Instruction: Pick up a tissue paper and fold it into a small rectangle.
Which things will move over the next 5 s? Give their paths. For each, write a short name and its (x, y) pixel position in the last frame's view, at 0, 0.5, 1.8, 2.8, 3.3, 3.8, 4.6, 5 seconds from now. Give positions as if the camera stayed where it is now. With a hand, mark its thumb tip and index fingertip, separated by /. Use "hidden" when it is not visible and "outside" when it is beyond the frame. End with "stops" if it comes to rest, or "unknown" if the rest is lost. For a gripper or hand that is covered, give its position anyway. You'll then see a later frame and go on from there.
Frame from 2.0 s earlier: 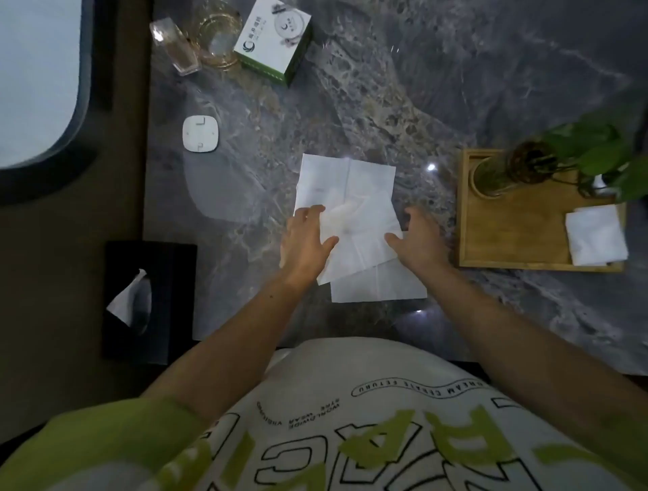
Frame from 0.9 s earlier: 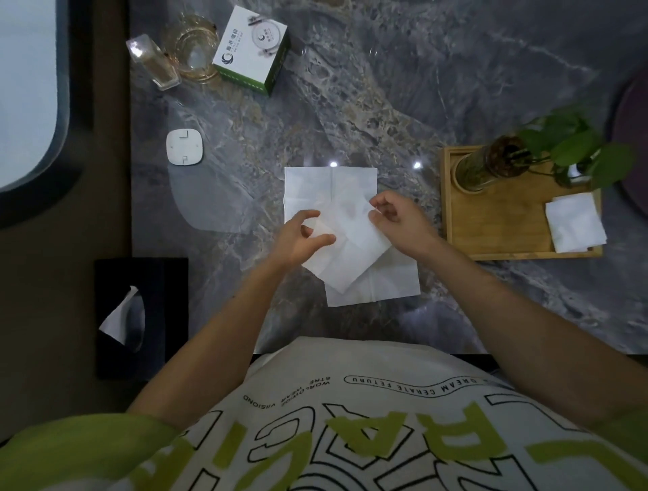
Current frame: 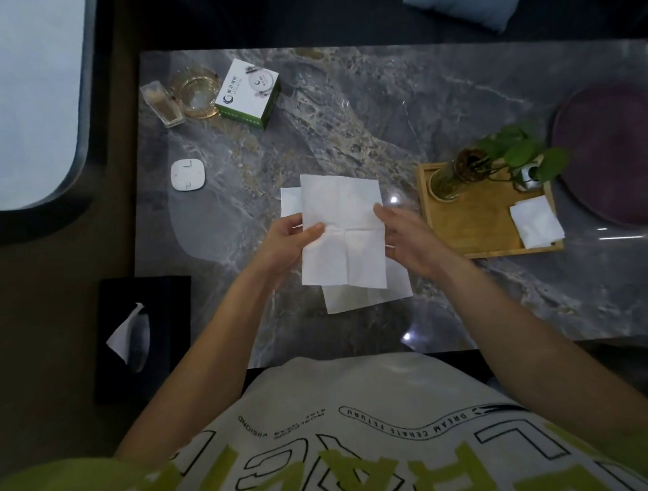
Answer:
white tissue paper: (343, 231) (388, 228) (383, 206) (389, 226) (387, 223) (394, 234) (403, 221) (408, 209)
left hand: (322, 228)/(325, 223) (364, 234)/(362, 222) (333, 212)/(351, 210) (368, 200)/(362, 185) (375, 208)/(375, 200) (389, 213)/(388, 210) (367, 200)/(371, 202) (360, 192)/(366, 188)
right hand: (370, 209)/(362, 211) (418, 223)/(416, 217) (421, 199)/(406, 182) (428, 185)/(421, 188) (408, 194)/(403, 187) (408, 206)/(404, 207) (443, 187)/(444, 188) (456, 176)/(456, 175)

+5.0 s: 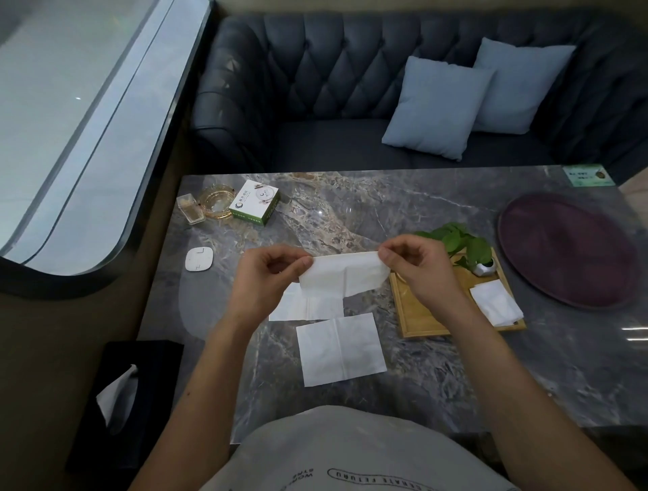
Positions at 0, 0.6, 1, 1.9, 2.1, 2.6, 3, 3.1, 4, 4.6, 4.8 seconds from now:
white tissue paper: (344, 274) (345, 266) (343, 278) (330, 262) (329, 259) (341, 255) (343, 251) (344, 251) (344, 269) (342, 274) (342, 276)
left hand: (310, 262)/(311, 258) (301, 253)/(301, 243) (336, 266)/(337, 257) (314, 245)/(316, 245) (309, 245)/(310, 243) (309, 257)/(313, 247) (309, 257)/(315, 245) (309, 258)/(315, 247) (323, 239)/(327, 238) (338, 254)/(339, 258) (339, 255)/(340, 258)
right hand: (378, 252)/(376, 250) (378, 238)/(377, 235) (364, 236)/(360, 234) (356, 258)/(350, 252) (355, 262)/(356, 254) (366, 249)/(366, 243) (367, 251)/(368, 242) (368, 251)/(370, 243) (370, 251)/(366, 251) (357, 238)/(350, 236) (351, 246)/(348, 248)

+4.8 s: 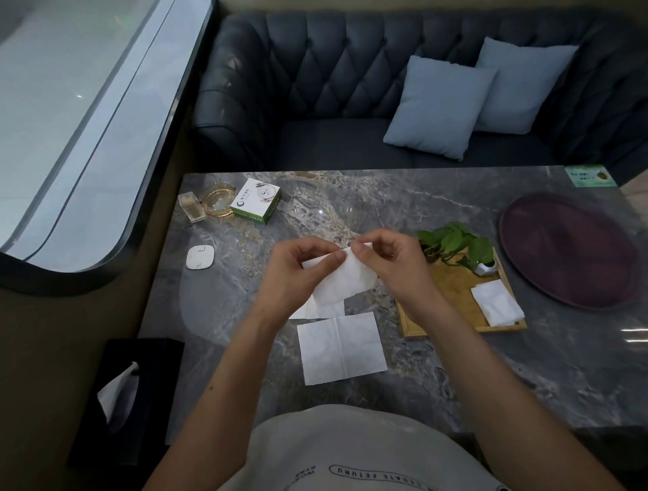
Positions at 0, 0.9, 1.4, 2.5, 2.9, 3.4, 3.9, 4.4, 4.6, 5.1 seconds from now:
white tissue paper: (344, 274) (351, 265) (343, 271) (408, 292) (432, 310) (430, 315) (422, 318) stops
left hand: (341, 253)/(342, 257) (328, 251)/(327, 243) (329, 257)/(332, 253) (392, 297)/(389, 289) (421, 311)/(412, 304) (418, 314)/(414, 312) (410, 318)/(408, 314) (414, 321)/(412, 317) (412, 324)/(412, 319) (404, 319)/(400, 316)
right hand: (353, 245)/(350, 247) (365, 238)/(364, 240) (366, 242)/(365, 242) (434, 294)/(435, 281) (454, 311)/(458, 298) (451, 312)/(452, 302) (440, 315)/(440, 310) (441, 317)/(439, 308) (441, 317)/(439, 309) (437, 315)/(434, 305)

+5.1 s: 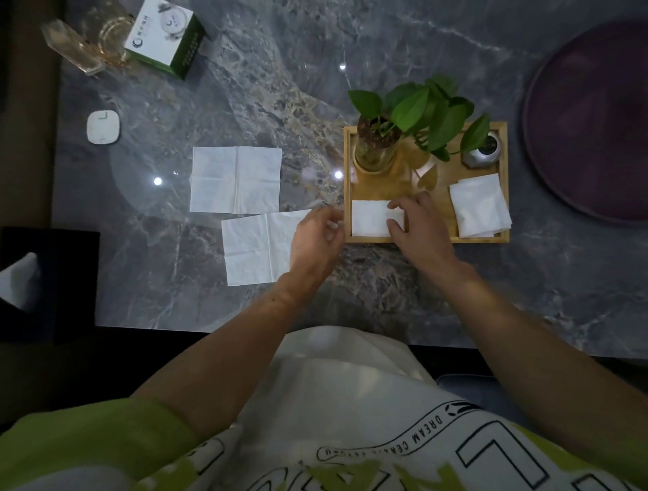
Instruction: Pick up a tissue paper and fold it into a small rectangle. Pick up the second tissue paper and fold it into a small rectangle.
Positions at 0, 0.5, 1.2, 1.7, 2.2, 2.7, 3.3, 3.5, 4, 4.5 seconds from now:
white tissue paper: (266, 248) (266, 248) (266, 248) (260, 245) (242, 223) (203, 219) (186, 218) (189, 222) (207, 240) (185, 244)
left hand: (341, 223)/(339, 219) (261, 253)/(248, 250) (235, 273)/(229, 276) (218, 266)/(219, 270) (190, 220)/(189, 226) (145, 171)/(132, 181) (131, 171)/(127, 180) (136, 174)/(148, 180) (159, 239)/(175, 217) (145, 234)/(140, 228)
right hand: (388, 221)/(390, 206) (309, 217)/(307, 200) (299, 219)/(300, 212) (298, 224)/(294, 220) (283, 241)/(285, 231) (233, 199)/(238, 202) (214, 209)/(216, 196) (216, 210)/(214, 198) (232, 220)/(229, 210) (223, 229)/(210, 218)

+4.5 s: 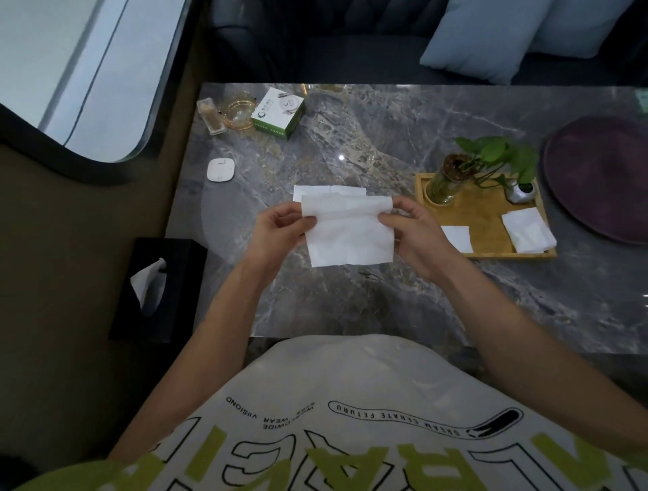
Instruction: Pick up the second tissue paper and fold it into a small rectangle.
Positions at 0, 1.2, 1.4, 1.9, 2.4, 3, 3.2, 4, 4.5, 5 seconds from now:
white tissue paper: (348, 229) (351, 206) (353, 212) (355, 210) (355, 216) (361, 211) (358, 207) (365, 205) (370, 218) (368, 204)
left hand: (312, 223)/(317, 215) (311, 167)/(325, 166) (340, 184)/(340, 178) (346, 188)/(347, 190) (350, 191)/(350, 194) (337, 188)/(337, 186) (333, 184)/(335, 181) (330, 187)/(335, 172) (357, 197)/(358, 198) (341, 191)/(344, 187)
right hand: (378, 218)/(375, 207) (386, 194)/(386, 191) (387, 196)/(384, 192) (366, 183)/(363, 183) (368, 186)/(365, 190) (388, 185)/(387, 185) (394, 182)/(393, 180) (409, 161)/(402, 161) (400, 154)/(388, 160) (386, 204)/(391, 194)

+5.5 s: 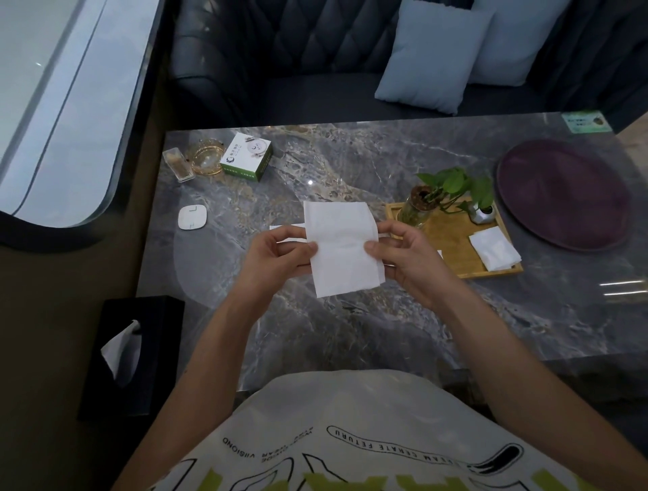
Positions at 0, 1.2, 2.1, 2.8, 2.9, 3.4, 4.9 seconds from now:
white tissue paper: (343, 248) (379, 20) hidden hidden hidden hidden hidden
left hand: (312, 248)/(315, 237) outside unknown
right hand: (365, 245)/(365, 236) outside unknown

